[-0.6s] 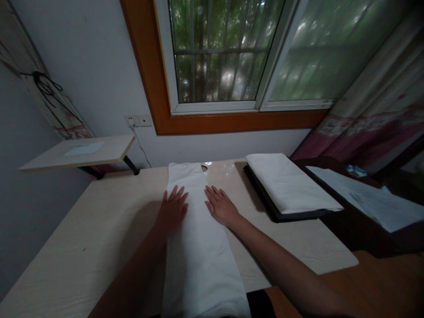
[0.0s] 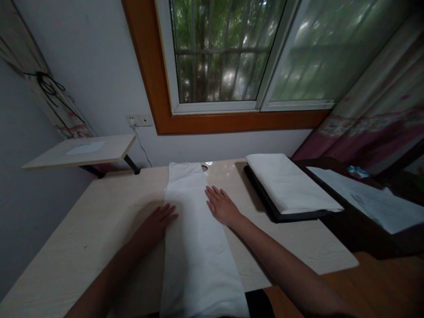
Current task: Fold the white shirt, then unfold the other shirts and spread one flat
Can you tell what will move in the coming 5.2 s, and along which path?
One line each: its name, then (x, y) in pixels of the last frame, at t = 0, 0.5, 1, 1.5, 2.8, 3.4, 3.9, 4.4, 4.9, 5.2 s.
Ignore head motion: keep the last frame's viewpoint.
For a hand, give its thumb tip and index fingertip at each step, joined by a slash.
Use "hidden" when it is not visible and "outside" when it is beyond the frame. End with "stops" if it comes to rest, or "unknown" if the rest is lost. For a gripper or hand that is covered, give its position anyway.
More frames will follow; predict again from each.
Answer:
white shirt: (197, 237) (197, 237) (195, 236) (192, 229) (190, 214) (191, 223) (190, 222) (190, 235) stops
left hand: (165, 223)/(177, 215) (168, 234)/(177, 223) (171, 241)/(180, 233) (168, 234)/(173, 240) (168, 196)/(168, 195) (165, 207)/(172, 201) (165, 191)/(158, 183) (166, 200)/(165, 192) (165, 193)/(164, 194) (162, 194)/(160, 195)
right hand: (209, 203)/(206, 192) (221, 218)/(211, 210) (217, 238)/(209, 230) (218, 223)/(219, 226) (208, 188)/(209, 188) (207, 204)/(202, 194) (200, 183)/(202, 177) (205, 194)/(204, 186) stops

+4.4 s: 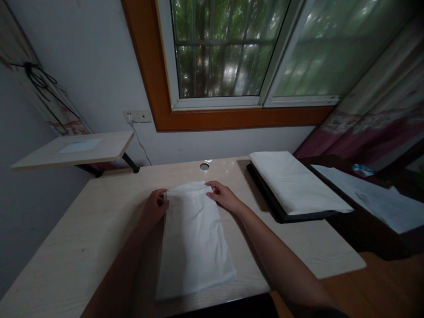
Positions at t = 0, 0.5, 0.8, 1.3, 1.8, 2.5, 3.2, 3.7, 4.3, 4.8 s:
left hand: (167, 202)/(166, 192) (166, 194)/(165, 194) (163, 195)/(161, 195) (167, 200)/(165, 191) (166, 197)/(164, 190) (171, 200)/(163, 186) (171, 196)/(160, 183) (165, 193)/(156, 181) (183, 206)/(189, 196) (175, 202)/(177, 191)
right hand: (209, 195)/(206, 186) (209, 194)/(207, 187) (210, 193)/(208, 186) (212, 197)/(207, 186) (212, 192)/(210, 184) (209, 194)/(205, 186) (206, 188)/(203, 185) (207, 189)/(203, 182) (204, 194)/(198, 183) (198, 200)/(199, 187)

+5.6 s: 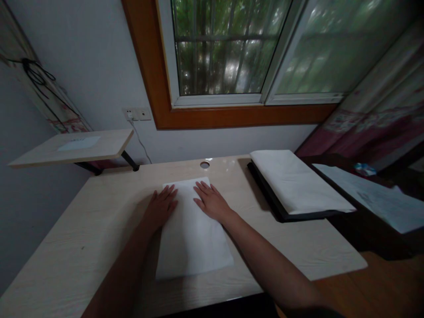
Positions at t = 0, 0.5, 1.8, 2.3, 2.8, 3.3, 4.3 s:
white shirt: (191, 230) (191, 230) (189, 208) (189, 207) (189, 207) (191, 211) (192, 191)
left hand: (175, 203)/(178, 192) (167, 198)/(167, 189) (158, 195)/(160, 188) (170, 201)/(162, 187) (171, 198)/(161, 184) (170, 197)/(162, 185) (173, 207)/(167, 186)
right hand: (196, 201)/(194, 189) (206, 192)/(206, 182) (206, 192)/(204, 186) (205, 195)/(205, 184) (205, 195)/(203, 183) (208, 195)/(203, 182) (220, 202)/(216, 202)

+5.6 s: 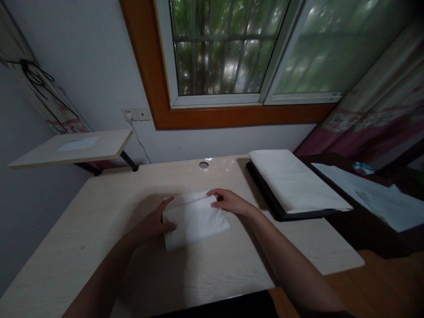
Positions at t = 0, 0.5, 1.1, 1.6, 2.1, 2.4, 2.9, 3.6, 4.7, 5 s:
left hand: (175, 223)/(172, 197) (175, 217)/(180, 198) (175, 214)/(178, 196) (174, 214)/(175, 194) (172, 212)/(176, 194) (174, 203)/(176, 192) (173, 211)/(176, 201) (173, 213)/(176, 203) (173, 209)/(174, 208) (169, 205)/(168, 207)
right hand: (212, 205)/(208, 196) (211, 205)/(212, 204) (211, 199)/(212, 199) (213, 198)/(214, 197) (217, 196)/(218, 193) (212, 194)/(213, 193) (212, 201)/(213, 198) (211, 202)/(210, 197) (211, 198)/(212, 196) (214, 193)/(214, 194)

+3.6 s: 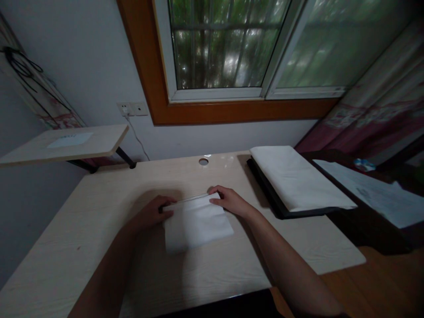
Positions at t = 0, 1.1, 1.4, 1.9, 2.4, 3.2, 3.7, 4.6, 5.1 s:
white shirt: (196, 223) (197, 222) (195, 219) (194, 216) (193, 215) (193, 218) (191, 216) (181, 199) (181, 193)
left hand: (171, 213)/(174, 202) (171, 208)/(173, 207) (168, 205)/(166, 207) (165, 202)/(163, 205) (160, 201)/(167, 196) (177, 213)/(180, 196) (166, 205)/(166, 193) (183, 222)/(189, 203) (166, 212)/(175, 195)
right hand: (211, 201)/(210, 196) (211, 197)/(212, 194) (214, 191)/(215, 193) (212, 187)/(212, 188) (215, 186)/(212, 186) (204, 203)/(197, 192) (214, 193)/(207, 187) (197, 219)/(190, 200) (204, 207)/(196, 197)

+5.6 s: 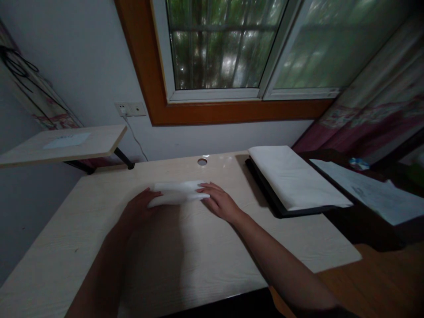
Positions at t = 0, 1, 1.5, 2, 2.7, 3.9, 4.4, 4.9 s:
white shirt: (178, 192) (183, 201) (181, 201) (182, 201) (184, 201) stops
left hand: (157, 206)/(160, 195) (162, 196)/(155, 183) (159, 195)/(155, 186) (158, 193)/(154, 184) (161, 196)/(156, 185) (179, 209)/(183, 195) (177, 208)/(177, 193) (172, 204)/(172, 191)
right hand: (206, 199)/(199, 194) (208, 195)/(207, 183) (207, 214)/(204, 209) (210, 205)/(206, 202) (218, 204)/(215, 208) (207, 200)/(200, 195) (181, 202)/(180, 187) (205, 187)/(202, 178)

